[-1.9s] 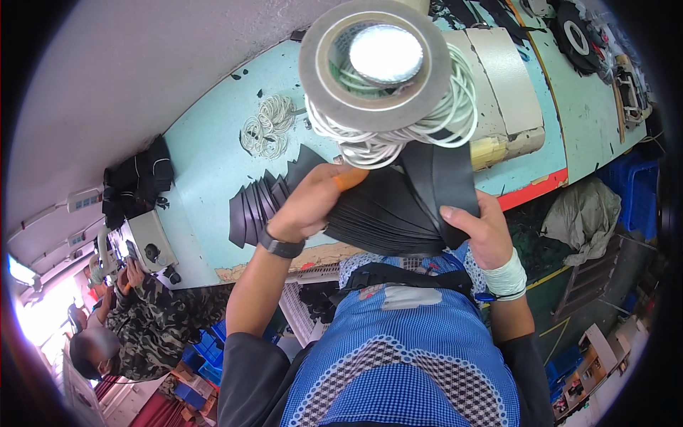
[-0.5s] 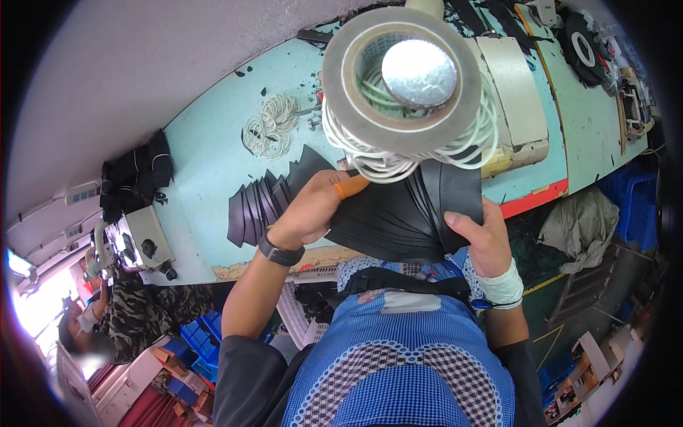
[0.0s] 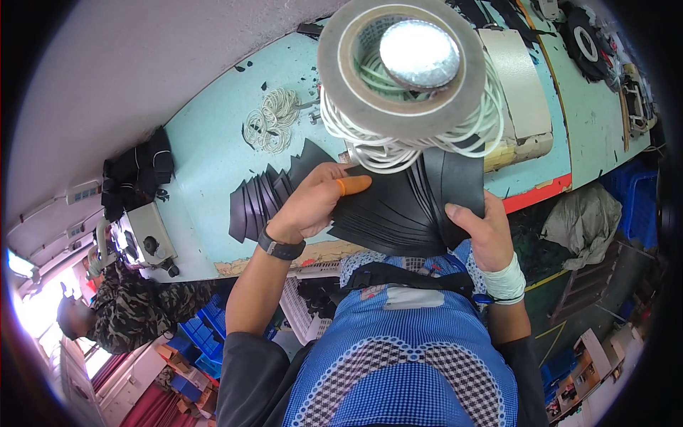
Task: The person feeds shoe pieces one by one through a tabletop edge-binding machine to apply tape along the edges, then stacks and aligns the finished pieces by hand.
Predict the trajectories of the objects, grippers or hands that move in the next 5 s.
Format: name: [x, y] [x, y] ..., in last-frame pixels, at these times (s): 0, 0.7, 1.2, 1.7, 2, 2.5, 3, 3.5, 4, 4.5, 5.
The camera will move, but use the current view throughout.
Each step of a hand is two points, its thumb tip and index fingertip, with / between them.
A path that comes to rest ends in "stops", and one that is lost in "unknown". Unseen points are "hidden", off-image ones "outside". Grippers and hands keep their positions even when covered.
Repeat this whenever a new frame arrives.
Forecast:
stack of black shoe pieces: [393, 208] [414, 253] [397, 235] [394, 204] [401, 202] [403, 197] [405, 198] [406, 199] [410, 198] stops
pile of black shoe pieces: hidden [505, 87] [516, 101] stops
left hand: [369, 175]/[382, 182] [404, 233]/[407, 217] [381, 219]/[389, 205] [366, 180]/[378, 182] [370, 175]/[386, 180] [368, 170]/[381, 177] [365, 170]/[378, 176] [366, 169]/[379, 174] [354, 169]/[369, 177] [360, 170]/[371, 181] [361, 167]/[374, 189]
right hand: [452, 207]/[444, 190] [503, 144]/[515, 105] [425, 264]/[409, 237] [432, 213]/[416, 201] [451, 206]/[441, 190] [448, 208]/[438, 191] [452, 203]/[442, 188] stops

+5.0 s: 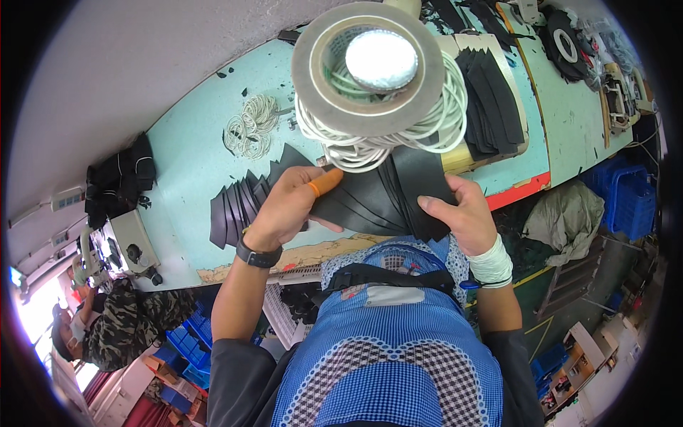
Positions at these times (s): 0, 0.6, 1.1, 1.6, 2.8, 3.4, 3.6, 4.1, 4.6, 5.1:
stack of black shoe pieces: [386, 196] [398, 194] [415, 192] [495, 186] [390, 283] [380, 264] [378, 268] [375, 277] [384, 269] [353, 234]
left hand: [336, 171]/[350, 192] [339, 177]/[345, 177] [348, 168]/[355, 178] [491, 265]/[483, 206] [389, 317]/[404, 256] [369, 290]/[366, 235] [367, 296]/[371, 244] [368, 293]/[374, 256] [369, 288]/[375, 243] [341, 234]/[338, 228]
right hand: [425, 202]/[418, 188] [432, 198]/[426, 182] [448, 197]/[441, 177] [490, 207]/[518, 160] [407, 298]/[392, 261] [411, 234]/[394, 234] [401, 231]/[387, 235] [389, 246]/[378, 245] [390, 251]/[369, 238] [410, 241]/[398, 224]

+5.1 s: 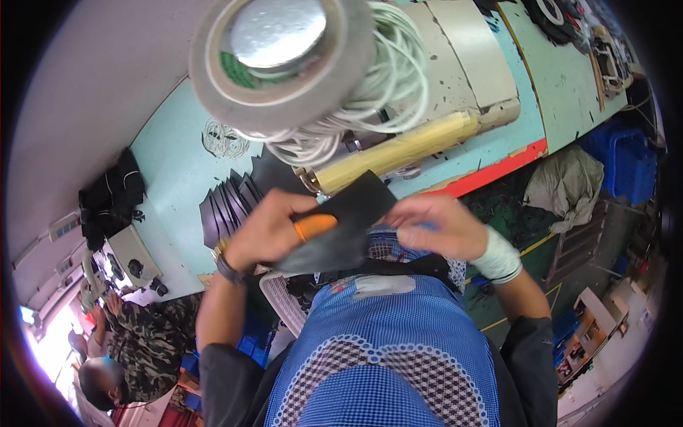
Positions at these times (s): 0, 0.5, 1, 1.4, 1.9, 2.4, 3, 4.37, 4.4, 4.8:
stack of black shoe pieces: [339, 224] hidden hidden hidden hidden hidden hidden [318, 216] [313, 217] hidden
left hand: [327, 226]/[324, 220] [283, 170]/[293, 158] [280, 164]/[288, 154] [275, 168]/[282, 158] [272, 172]/[277, 163] [271, 173]/[275, 166] [275, 172]/[276, 167] [306, 201]/[306, 182] [300, 194]/[300, 173] [269, 193]/[277, 172]
right hand: [400, 227]/[387, 209] [396, 133]/[386, 107] [410, 119]/[408, 109] [436, 104]/[433, 94] [430, 144]/[425, 129] [443, 152]/[439, 143] [426, 140]/[421, 126] [418, 120]/[424, 109] [405, 136]/[411, 126] [390, 125]/[396, 118]

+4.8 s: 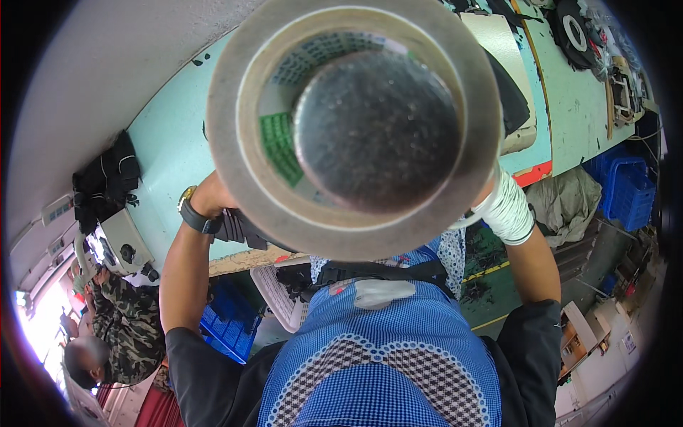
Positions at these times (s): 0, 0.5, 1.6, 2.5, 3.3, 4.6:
left hand: [274, 192]/[283, 170] [278, 189]/[285, 166] [287, 182]/[293, 159] [283, 188]/[292, 166] [300, 182]/[307, 160] [304, 176]/[314, 156]
right hand: [409, 141]/[416, 135] [449, 170]/[448, 156] [439, 163]/[436, 154] [412, 146]/[418, 138] [451, 144]/[453, 134] [419, 150]/[416, 122]

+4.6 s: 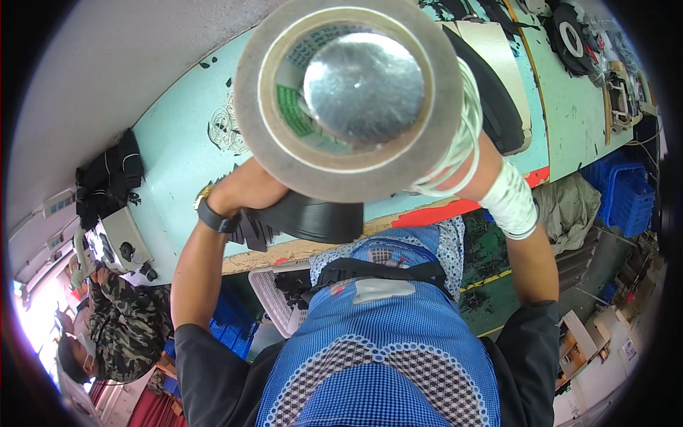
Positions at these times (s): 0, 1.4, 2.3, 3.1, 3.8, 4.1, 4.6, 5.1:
stack of black shoe pieces: [312, 217] [296, 226] hidden hidden hidden hidden hidden hidden
pile of black shoe pieces: [493, 96] [493, 96] [461, 66] [467, 95] [467, 95] [468, 95] [448, 15] [451, 229]
left hand: [303, 177]/[314, 158] [272, 207]/[304, 169] [255, 182]/[260, 150] [269, 187]/[277, 162] [298, 208]/[293, 221] [307, 232]/[304, 238] [319, 255]/[317, 255] [441, 241]/[429, 199]
right hand: [414, 151]/[411, 125] [427, 143]/[426, 127] [483, 122]/[484, 115] [416, 215]/[418, 205] [506, 109]/[512, 95] [447, 114]/[499, 63] [465, 45]/[460, 30] [469, 254]/[462, 197]

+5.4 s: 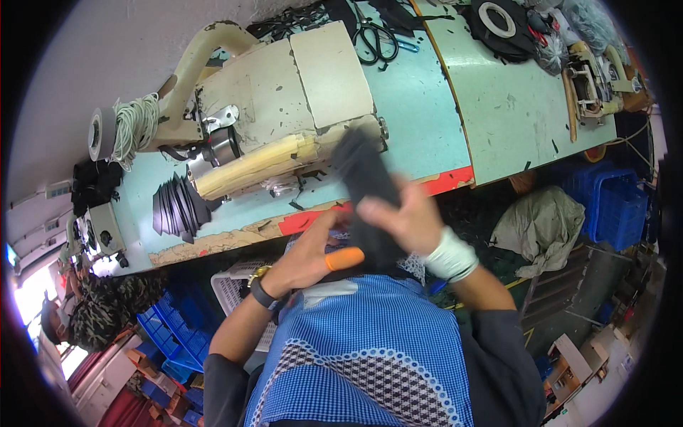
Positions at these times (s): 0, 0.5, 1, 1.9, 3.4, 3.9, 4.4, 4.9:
pile of black shoe pieces: [368, 192] [396, 116] [398, 151] stops
stack of glossy dark shoe pieces: [181, 207] [181, 207] [181, 207] [189, 199] [203, 207] [165, 218] [146, 271] [184, 217]
left hand: [353, 251]/[345, 217] [368, 232]/[367, 195] [323, 238]/[304, 205] [185, 212]/[171, 198] [207, 212]/[198, 187] [174, 224]/[182, 200] [139, 251]/[149, 212] [201, 253]/[175, 195]
right hand: [372, 196]/[380, 166] [388, 116]/[410, 101] [334, 199]/[327, 185] [206, 189]/[217, 172] [223, 203]/[226, 202] [212, 231]/[224, 212] [168, 262]/[165, 253] [200, 224]/[199, 201]

